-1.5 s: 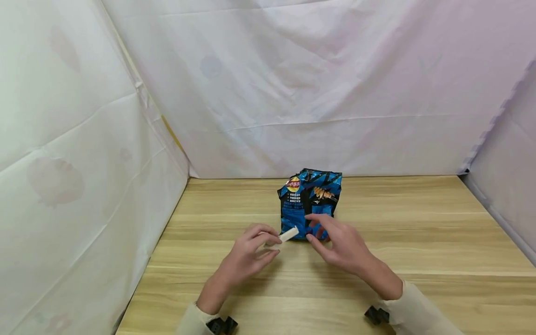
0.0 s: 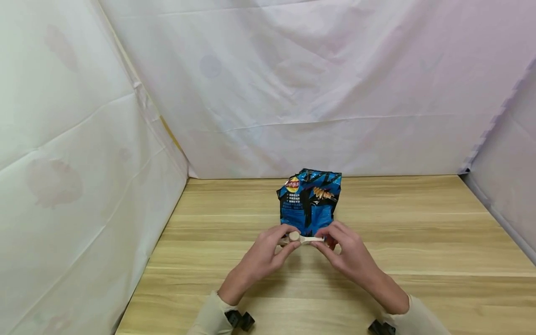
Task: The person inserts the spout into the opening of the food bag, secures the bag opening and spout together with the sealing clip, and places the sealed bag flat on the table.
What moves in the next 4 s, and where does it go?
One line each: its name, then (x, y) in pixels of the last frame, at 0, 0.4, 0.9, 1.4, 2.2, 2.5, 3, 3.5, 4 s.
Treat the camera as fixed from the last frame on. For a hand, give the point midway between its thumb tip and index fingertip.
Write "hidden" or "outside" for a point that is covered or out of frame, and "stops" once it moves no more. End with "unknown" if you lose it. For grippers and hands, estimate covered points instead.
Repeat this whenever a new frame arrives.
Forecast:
cream hinged sealing clip: (301, 240) (301, 239) (300, 240) (298, 241) (297, 252) (298, 254) (300, 263) (303, 270) (302, 271)
right hand: (317, 244) (316, 244) (313, 244) (314, 249) (313, 243) (312, 248) (318, 256) (319, 265) (319, 266)

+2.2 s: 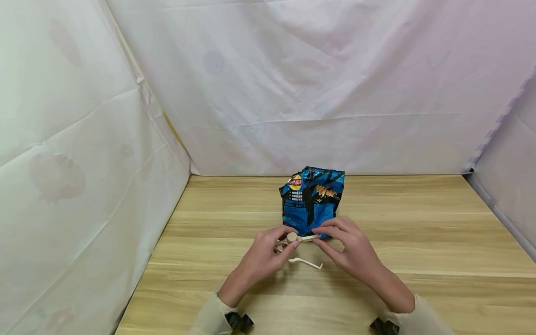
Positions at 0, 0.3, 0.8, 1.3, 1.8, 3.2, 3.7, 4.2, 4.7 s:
cream hinged sealing clip: (300, 250) (301, 252) (303, 261) (305, 268) stops
cream capped spout: (292, 237) (294, 240) (298, 244) (296, 243) (294, 243) (290, 224) (287, 212) (287, 207) (283, 201)
left hand: (300, 242) (302, 245) (306, 247) (303, 245) (300, 246) (295, 223) (290, 208) (289, 203) (284, 198)
right hand: (316, 241) (315, 246) (320, 254) (321, 263) (321, 264) (320, 234) (318, 211) (327, 181) (328, 171)

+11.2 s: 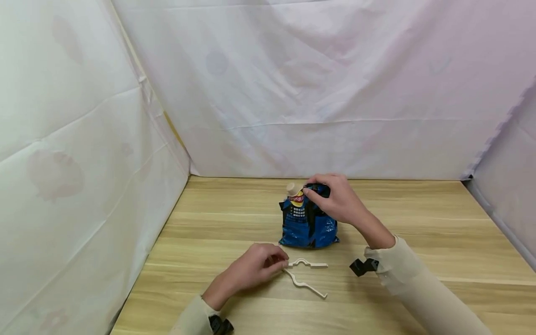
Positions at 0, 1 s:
left hand: (289, 266) (278, 272)

